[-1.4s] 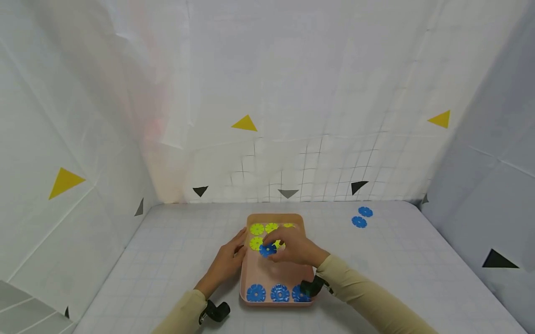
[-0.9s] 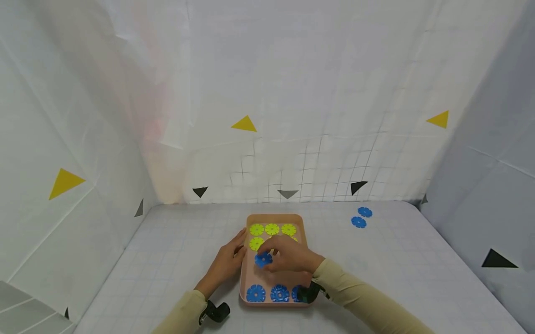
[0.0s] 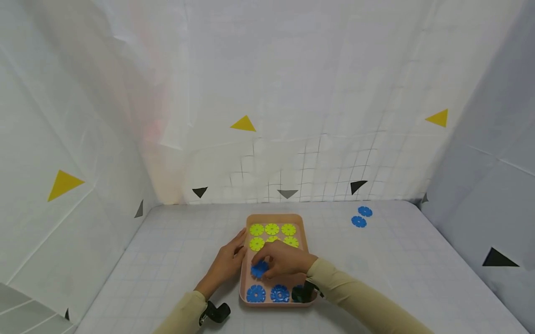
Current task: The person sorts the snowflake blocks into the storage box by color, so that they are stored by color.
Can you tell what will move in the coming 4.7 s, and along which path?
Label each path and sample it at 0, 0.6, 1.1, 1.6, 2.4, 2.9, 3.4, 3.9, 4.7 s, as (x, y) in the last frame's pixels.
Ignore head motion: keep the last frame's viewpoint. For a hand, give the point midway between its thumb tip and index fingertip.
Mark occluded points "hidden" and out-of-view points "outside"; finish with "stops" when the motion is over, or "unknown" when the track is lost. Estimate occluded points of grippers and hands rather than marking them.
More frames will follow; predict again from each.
right hand: (262, 273) (262, 277) (262, 277) (272, 255) (307, 223) (328, 213) (345, 212) (357, 217) (362, 220)

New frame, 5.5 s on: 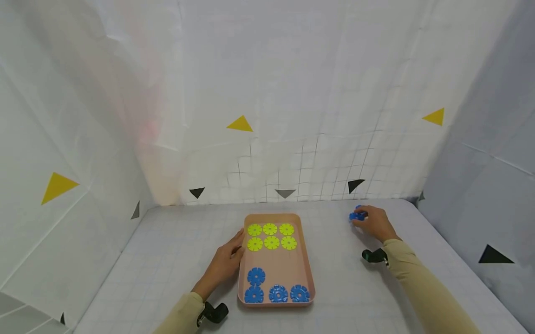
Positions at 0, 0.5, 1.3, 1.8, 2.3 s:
blue snowflake block: (357, 216) (354, 214) (346, 210) (338, 210) (331, 211)
right hand: (359, 217) (356, 215) (349, 212) (342, 212) (334, 212)

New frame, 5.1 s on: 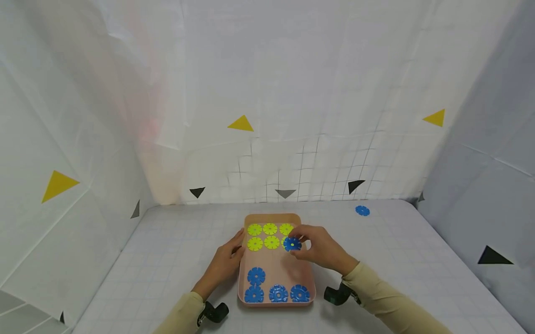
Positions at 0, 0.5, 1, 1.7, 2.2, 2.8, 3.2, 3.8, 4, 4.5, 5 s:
blue snowflake block: (292, 244) (288, 253) (283, 260) (281, 266) (278, 272) (275, 274) stops
right hand: (294, 247) (290, 255) (286, 264) (282, 269) (279, 274) (276, 277) (274, 280) (288, 259) (301, 242) (327, 214) (346, 203)

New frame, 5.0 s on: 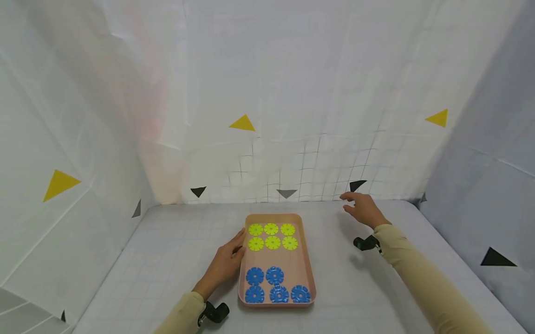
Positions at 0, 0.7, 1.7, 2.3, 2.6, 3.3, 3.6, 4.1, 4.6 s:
blue snowflake block: (364, 210) (363, 209) (365, 215) (359, 212) (355, 212) (343, 210) (338, 210) (332, 212) (329, 214)
right hand: (347, 203) (367, 209) (369, 218) (361, 216) (357, 215) (345, 212) (341, 213) (335, 216) (331, 218)

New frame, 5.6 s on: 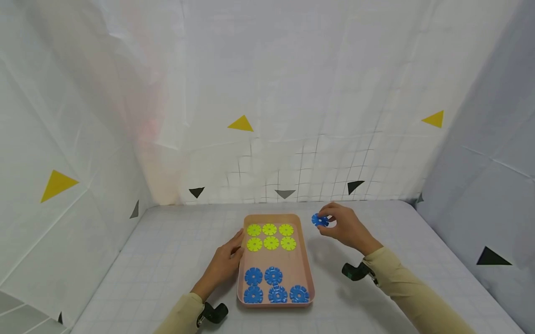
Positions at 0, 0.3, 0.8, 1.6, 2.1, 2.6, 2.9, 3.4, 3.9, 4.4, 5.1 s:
blue snowflake block: (320, 220) (317, 223) (311, 230) (302, 244) (299, 252) (296, 260) (295, 264) (293, 270) stops
right hand: (322, 225) (319, 227) (314, 234) (304, 249) (301, 257) (298, 266) (297, 270) (295, 276) stops

